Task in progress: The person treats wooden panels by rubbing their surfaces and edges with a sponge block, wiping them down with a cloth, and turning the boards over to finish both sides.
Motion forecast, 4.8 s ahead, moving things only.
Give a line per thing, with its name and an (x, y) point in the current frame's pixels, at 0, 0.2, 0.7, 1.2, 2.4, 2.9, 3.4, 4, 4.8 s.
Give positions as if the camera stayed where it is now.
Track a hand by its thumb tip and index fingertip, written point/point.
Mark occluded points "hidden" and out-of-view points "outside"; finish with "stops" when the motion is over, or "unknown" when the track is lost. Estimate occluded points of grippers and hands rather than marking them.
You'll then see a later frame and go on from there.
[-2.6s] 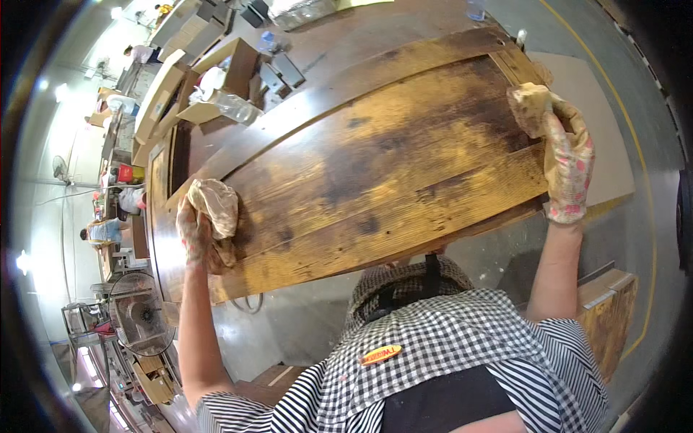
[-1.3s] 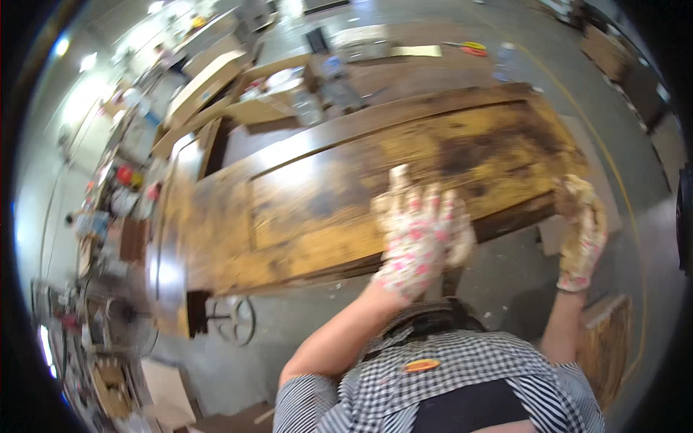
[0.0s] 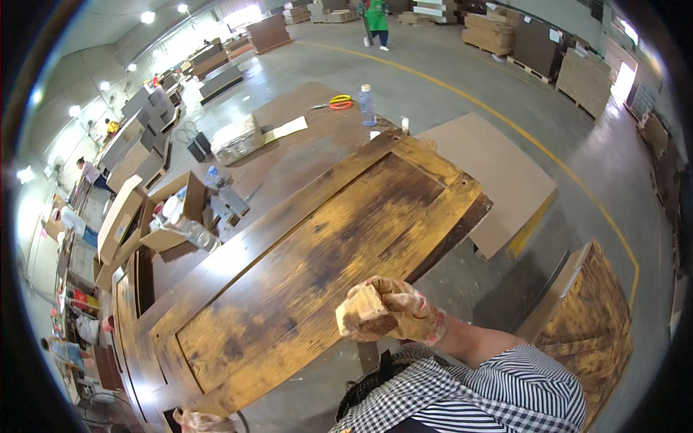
stained white cloth: (204, 422) outside outside (223, 425) outside (226, 407) outside (200, 418) (220, 412)
stained sponge block: (363, 314) (317, 389) (307, 410) (327, 415) (184, 384) (212, 374) (232, 386) (250, 385) (275, 398)
rustic brown wooden panel: (309, 258) (290, 289) (255, 337) (283, 324) (141, 389) (146, 356) (126, 351) stops
left hand: (211, 411)/(204, 405) (203, 423)/(198, 418) (213, 423)/(211, 420) (218, 416)/(223, 414) outside (200, 407)/(203, 401) (213, 432)/(213, 429) (195, 420)/(188, 413) (202, 408)/(198, 384)
right hand: (389, 298)/(356, 289) (343, 368)/(314, 357) (333, 390)/(309, 375) (355, 396)/(326, 370) (189, 367)/(190, 373) (220, 358)/(213, 356) (239, 370)/(237, 368) (261, 382)/(254, 375) (304, 380)/(291, 368)

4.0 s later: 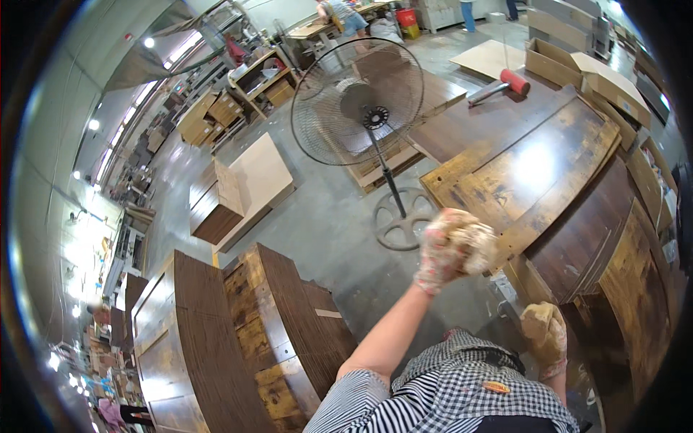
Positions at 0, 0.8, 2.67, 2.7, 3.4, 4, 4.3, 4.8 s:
stained white cloth: (473, 245) (565, 349) (642, 354) (641, 347) (655, 318) stops
stained sponge block: (538, 322) (577, 413) hidden hidden hidden hidden hidden hidden
left hand: (469, 237)/(475, 223) (599, 350)/(606, 317) unknown
right hand: (530, 323)/(534, 309) (583, 425)/(587, 403) unknown

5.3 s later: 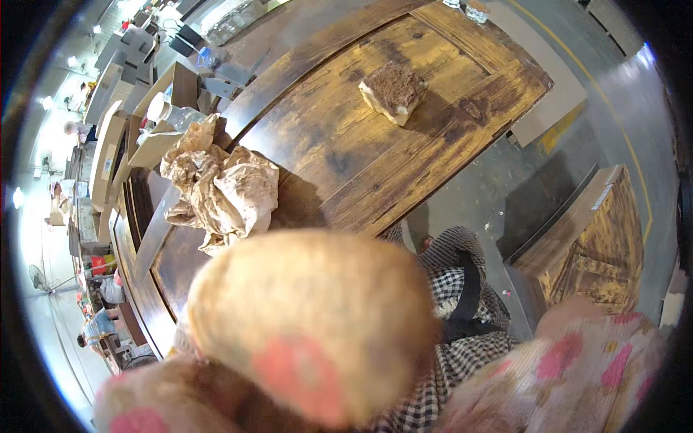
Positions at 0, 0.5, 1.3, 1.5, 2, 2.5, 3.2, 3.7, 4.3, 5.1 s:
stained white cloth: (222, 186) (222, 186) (222, 186) (222, 186) (222, 186) (222, 186) (222, 186) (282, 239) (296, 286) (287, 311)
stained sponge block: (392, 92) (392, 92) (392, 92) (392, 92) (392, 92) (392, 92) (392, 92) (392, 92) (305, 233) (275, 275)
left hand: outside/(471, 415) outside/(462, 395) outside outside outside/(481, 417) outside/(474, 392) (243, 201)/(179, 162) (303, 241)/(291, 226) (287, 266)/(253, 207) (276, 292)/(253, 237)
right hand: (536, 414)/outside (519, 417)/outside outside outside (530, 425)/outside (550, 402)/(528, 418) (457, 222)/(437, 214) (451, 94)/(444, 62) (337, 258)/(281, 168) (281, 267)/(258, 243)

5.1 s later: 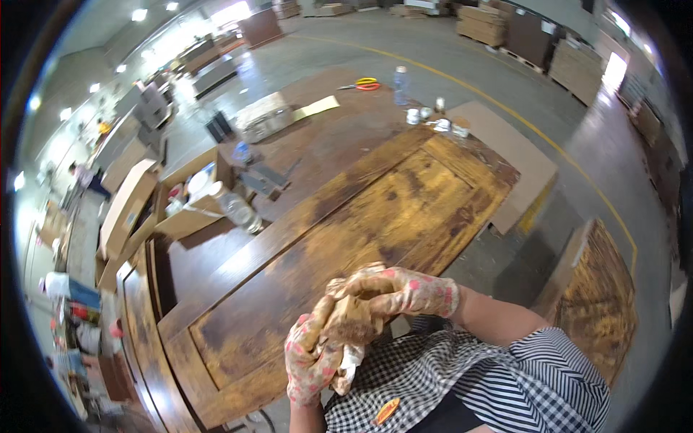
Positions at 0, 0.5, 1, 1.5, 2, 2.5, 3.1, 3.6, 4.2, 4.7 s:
stained white cloth: (346, 357) (417, 246) (422, 228) (426, 222) (428, 194) (411, 153) (442, 172) (491, 217) (490, 222) (427, 247)
stained sponge block: (353, 319) (481, 139) (419, 122) (437, 132) (525, 179) (468, 213) (498, 204) (492, 149) (443, 149) (435, 169)
rustic brown wooden panel: (330, 260) (342, 250) (334, 266) (337, 271) (328, 274) stops
left hand: (344, 338)/(324, 300) (431, 265)/(423, 227) (449, 236)/(435, 220) (450, 228)/(437, 218) (434, 183)/(422, 182) (412, 154)/(405, 133) (450, 207)/(449, 174) (512, 243)/(513, 218) (509, 246)/(515, 228) (423, 277)/(414, 246)
right hand: (364, 310)/(339, 299) (492, 150)/(483, 128) (419, 127)/(413, 113) (437, 141)/(429, 126) (544, 192)/(522, 164) (481, 220)/(460, 198) (513, 211)/(488, 186) (505, 154)/(491, 138) (450, 156)/(436, 135) (440, 179)/(428, 164)

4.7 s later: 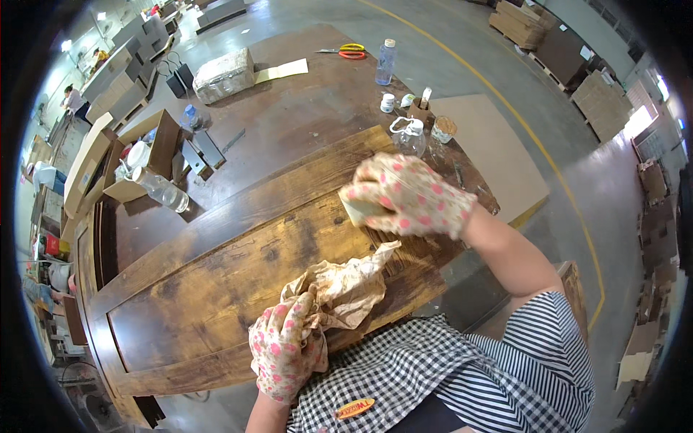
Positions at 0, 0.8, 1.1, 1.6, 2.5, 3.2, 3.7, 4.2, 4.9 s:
stained white cloth: (328, 294) (329, 217) (353, 257) (174, 356) (192, 380) (235, 410) (181, 417) stops
stained sponge block: (362, 204) (426, 223) (434, 224) (379, 268) (270, 320) (259, 324) (131, 364) (128, 392) (183, 397)
left hand: (310, 331)/(302, 299) (346, 209)/(346, 164) (376, 316)/(392, 268) (184, 357)/(168, 339) (197, 396)/(190, 374) (247, 415)/(237, 399) (188, 421)/(183, 408) stops
right hand: (365, 219)/(353, 195) (441, 241)/(453, 201) (449, 245)/(458, 203) (391, 290)/(386, 245) (276, 337)/(264, 309) (267, 339)/(253, 307) (135, 374)/(125, 355) (139, 402)/(119, 387) (196, 408)/(173, 393)

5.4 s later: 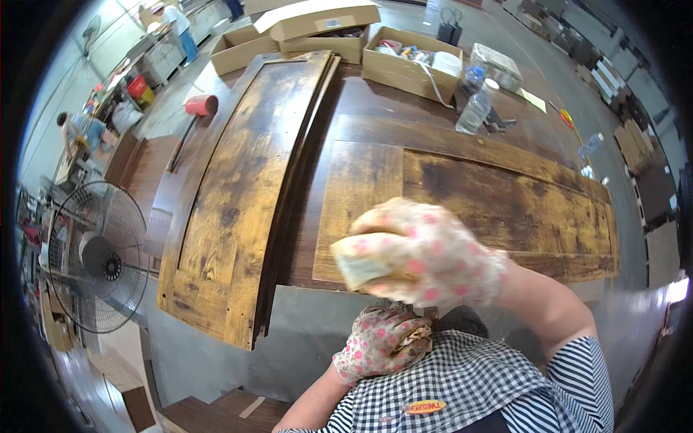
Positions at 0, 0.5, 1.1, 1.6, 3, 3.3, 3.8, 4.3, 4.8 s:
stained white cloth: (409, 336) (361, 332) (262, 266) (357, 135) (269, 240) (415, 205) (421, 201) (558, 245) (602, 256)
stained sponge block: (363, 261) (321, 210) (391, 172) (396, 272) (403, 246) (498, 230) (626, 230) (610, 216) (617, 226)
rustic brown wooden panel: (487, 211) (487, 211) (487, 211) (487, 211) (487, 211) (487, 211) (509, 215) (502, 218) (519, 222)
left hand: (421, 347)/(425, 321) (376, 334)/(376, 310) (255, 276)/(263, 249) (369, 121)/(366, 105) (264, 243)/(290, 218) (395, 254)/(403, 206) (400, 250)/(392, 211) (544, 277)/(553, 244) (594, 279)/(604, 262)
right hand: (372, 289)/(354, 254) (328, 225)/(317, 201) (414, 187)/(400, 137) (410, 282)/(403, 247) (414, 258)/(414, 223) (506, 245)/(508, 216) (632, 234)/(630, 225) (621, 220)/(615, 207) (626, 232)/(622, 224)

